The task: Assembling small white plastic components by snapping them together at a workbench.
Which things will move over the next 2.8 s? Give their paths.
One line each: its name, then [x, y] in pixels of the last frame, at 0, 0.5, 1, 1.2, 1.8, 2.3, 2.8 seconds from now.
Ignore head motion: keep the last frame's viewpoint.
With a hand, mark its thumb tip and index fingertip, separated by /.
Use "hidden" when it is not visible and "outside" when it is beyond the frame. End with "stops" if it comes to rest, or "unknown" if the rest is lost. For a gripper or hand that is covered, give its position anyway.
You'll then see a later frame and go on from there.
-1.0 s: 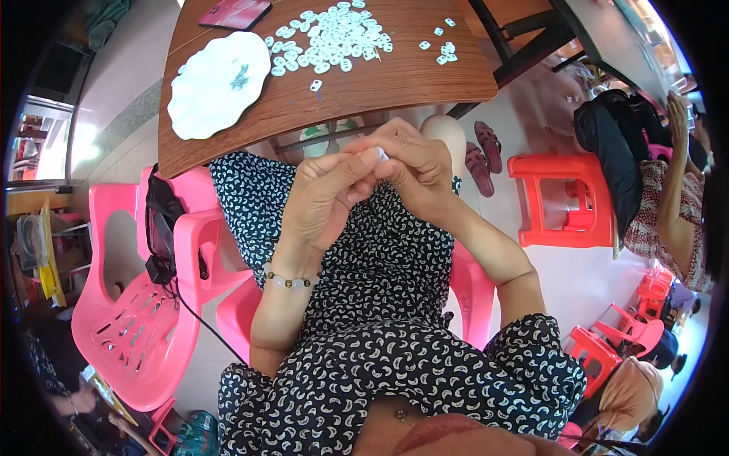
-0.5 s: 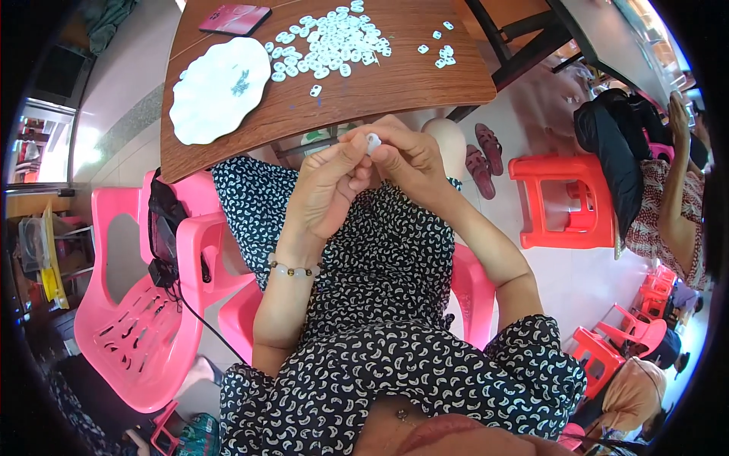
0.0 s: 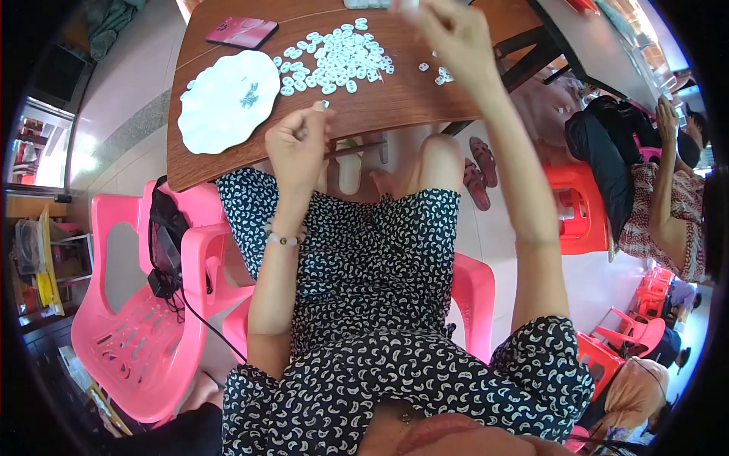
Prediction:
left hand: [317, 110]/[329, 119] [316, 115]/[319, 126] [315, 119]/[319, 131] [313, 120]/[317, 132] [315, 119]/[321, 126] [298, 114]/[298, 114] [241, 86]/[235, 82]
right hand: [403, 7]/[403, 16] outside outside outside [351, 95]/[347, 83] [333, 106]/[327, 101] [322, 107]/[322, 100]

